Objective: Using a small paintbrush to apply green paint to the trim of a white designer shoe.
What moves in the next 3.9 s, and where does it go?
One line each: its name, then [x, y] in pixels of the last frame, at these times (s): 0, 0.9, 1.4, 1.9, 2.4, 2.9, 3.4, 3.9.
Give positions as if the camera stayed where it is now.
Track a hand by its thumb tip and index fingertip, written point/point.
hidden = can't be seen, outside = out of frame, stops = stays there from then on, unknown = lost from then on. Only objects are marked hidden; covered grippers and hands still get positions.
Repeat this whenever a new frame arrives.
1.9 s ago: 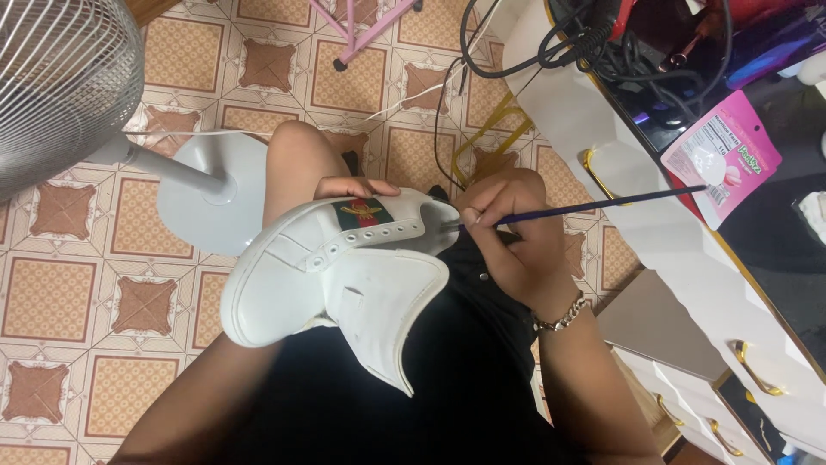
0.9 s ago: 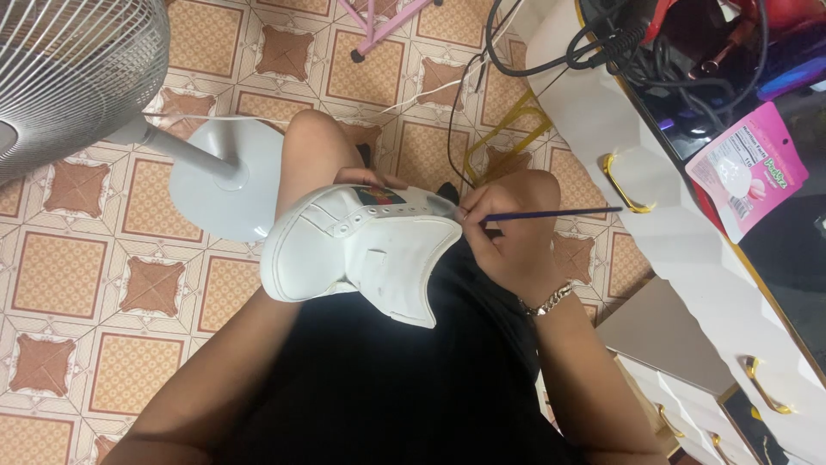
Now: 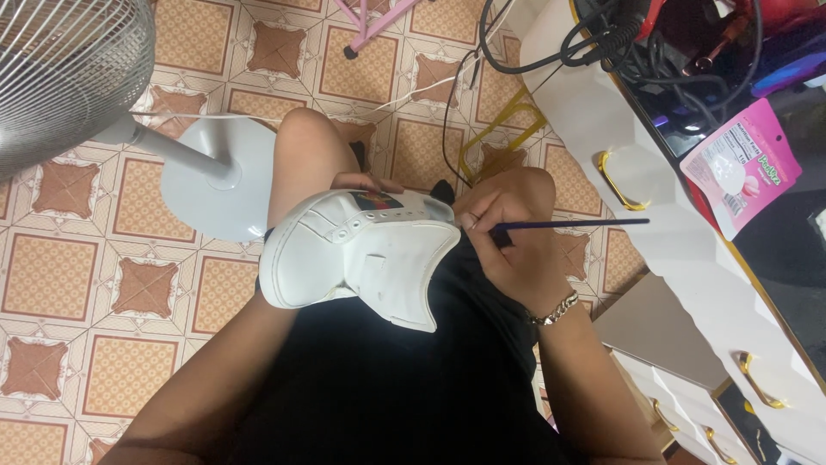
white sneaker with green heel: [355, 247] [358, 256] [359, 261] [358, 262] [355, 261] [353, 262] [354, 267] [353, 270]
blue-handled paintbrush: [552, 225] [566, 229] [571, 225] [577, 230] [581, 239] [590, 246] [579, 251] [576, 243]
left hand: [309, 279]/[323, 232] [322, 267]/[338, 225] [324, 262]/[342, 222] [328, 259]/[347, 221] [332, 256]/[352, 220] [333, 254]/[355, 220] [346, 259]/[382, 206] [350, 257]/[383, 205]
right hand: [465, 221]/[480, 230] [474, 220]/[490, 230] [476, 224]/[494, 229] [482, 226]/[498, 231] [483, 231]/[501, 239] [489, 231]/[507, 242] [482, 237]/[501, 246] [480, 237]/[498, 244]

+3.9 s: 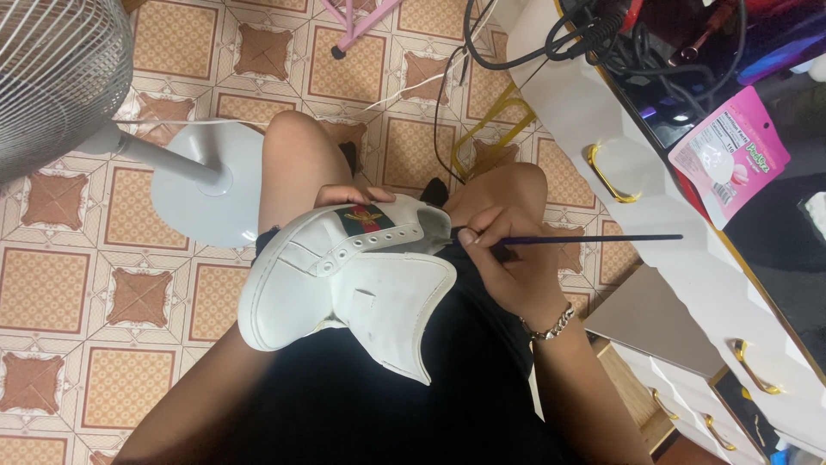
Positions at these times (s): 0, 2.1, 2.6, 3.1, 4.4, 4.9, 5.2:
white sneaker with green heel: [341, 274] [387, 202] [325, 221] [336, 234] [399, 287] [404, 309] [407, 313]
blue-handled paintbrush: [565, 239] hidden [800, 304] outside [649, 288] [588, 307] [600, 294]
left hand: [336, 262]/[370, 207] [256, 137]/[348, 106] [226, 176]/[284, 149] [256, 190]/[301, 167] [307, 190]/[393, 187] [312, 215]/[389, 205] [313, 219]/[385, 209]

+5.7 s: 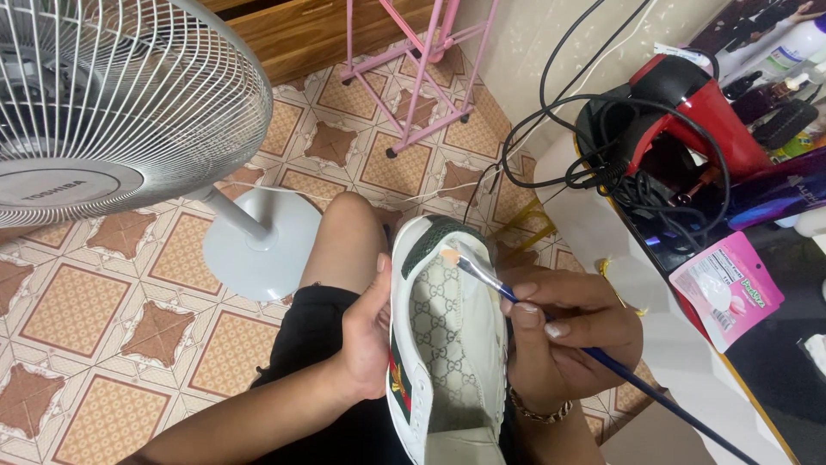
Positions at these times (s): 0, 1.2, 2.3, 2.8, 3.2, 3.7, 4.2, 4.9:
white sneaker with green heel: [447, 353] [445, 346] [446, 345] [445, 343] [446, 343] [446, 328] stops
blue-handled paintbrush: [594, 353] [560, 358] [556, 357] [556, 357] [563, 362] [566, 373] [563, 371] [577, 380]
left hand: [381, 260]/[442, 258] [377, 259]/[433, 256] [378, 258]/[435, 255] [376, 260]/[434, 256] [373, 262]/[429, 254] [361, 271]/[417, 260] stops
right hand: [526, 298]/[564, 319] [513, 308]/[563, 340] [509, 312]/[552, 346] [511, 319]/[552, 352] [530, 340]/[580, 364] [528, 351]/[579, 370] [523, 345]/[571, 366] [546, 358]/[594, 372]

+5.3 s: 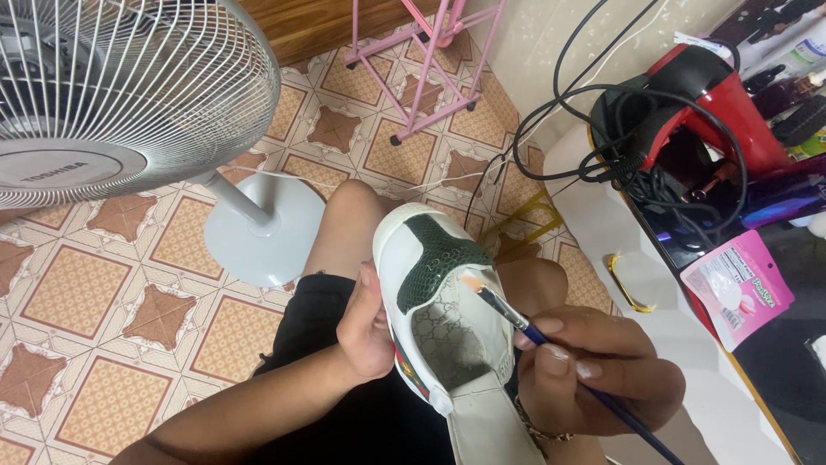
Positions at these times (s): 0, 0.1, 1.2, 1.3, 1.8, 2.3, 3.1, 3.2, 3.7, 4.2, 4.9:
white sneaker with green heel: [448, 327] [448, 327] [445, 325] [445, 325] [443, 326] [445, 327] [390, 306] [372, 292] [392, 303] [394, 310] [455, 328]
blue-handled paintbrush: [578, 375] [574, 375] [566, 381] [567, 381] [567, 379] [566, 376] [670, 402] [725, 404] outside outside [639, 371]
left hand: [361, 266]/[420, 255] [361, 266]/[424, 258] [358, 264]/[417, 252] [358, 264]/[417, 252] [357, 265]/[414, 254] [360, 264]/[413, 256] [316, 231]/[371, 214] [314, 227]/[365, 215] [348, 239]/[384, 231] [350, 239]/[384, 234] [391, 234]/[455, 239]
right hand: [555, 349]/[599, 356] [547, 350]/[592, 357] [543, 347]/[589, 369] [543, 346]/[589, 368] [540, 341]/[586, 366] [540, 345]/[584, 365] [631, 323]/[665, 355] [691, 319]/[717, 357] [760, 319]/[781, 349] [779, 325]/[805, 357] [595, 317]/[635, 337]

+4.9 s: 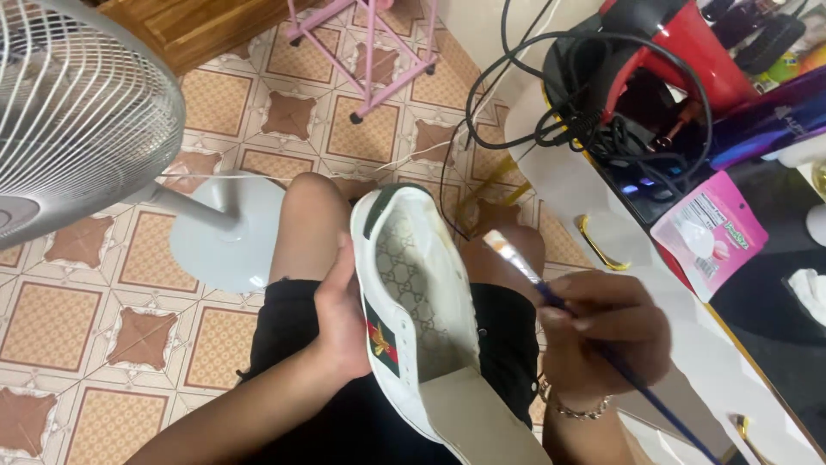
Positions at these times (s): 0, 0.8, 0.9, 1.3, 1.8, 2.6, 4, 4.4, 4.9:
blue-handled paintbrush: [604, 351] [527, 342] [533, 348] [517, 354] [506, 352] [505, 352] [502, 352] [504, 354] [519, 355]
right hand: [556, 298]/[599, 315] [460, 269]/[498, 297] [462, 271]/[499, 300] [449, 279]/[484, 308] [442, 279]/[475, 308] [444, 286]/[476, 312] [444, 288]/[477, 316] [446, 286]/[477, 314] [456, 287]/[492, 317]

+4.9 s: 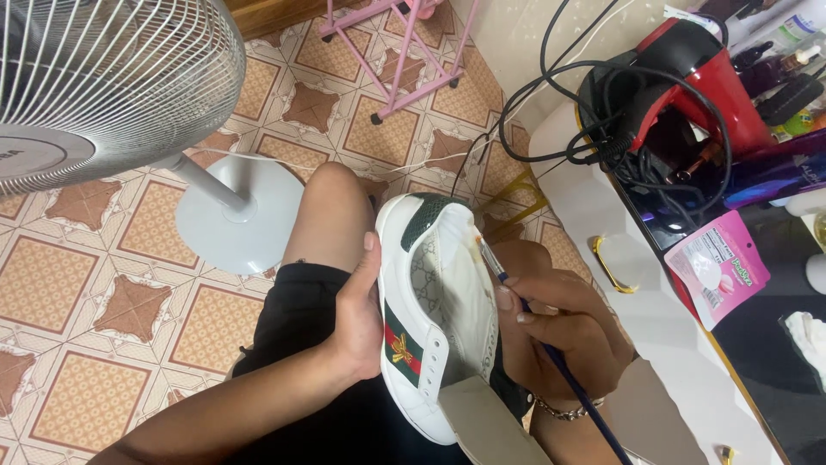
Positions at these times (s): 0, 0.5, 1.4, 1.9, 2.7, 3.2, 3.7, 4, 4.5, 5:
white sneaker with green heel: [438, 323] [398, 311] [387, 286] [412, 301] [449, 329] stops
blue-handled paintbrush: [555, 355] [732, 383] outside [816, 390] [579, 351] [578, 354] [581, 351] [586, 352] stops
left hand: [367, 236]/[428, 232] [336, 229]/[392, 225] [339, 222]/[375, 214] [343, 220]/[400, 219] [380, 234]/[447, 233] stops
right hand: [495, 285]/[530, 316] [696, 317]/[738, 350] [758, 317]/[774, 339] [770, 323]/[788, 349] [514, 297]/[552, 320] [514, 297]/[554, 321] [515, 291]/[551, 314] [512, 293]/[554, 315] [524, 291]/[562, 315] [523, 295]/[567, 321]

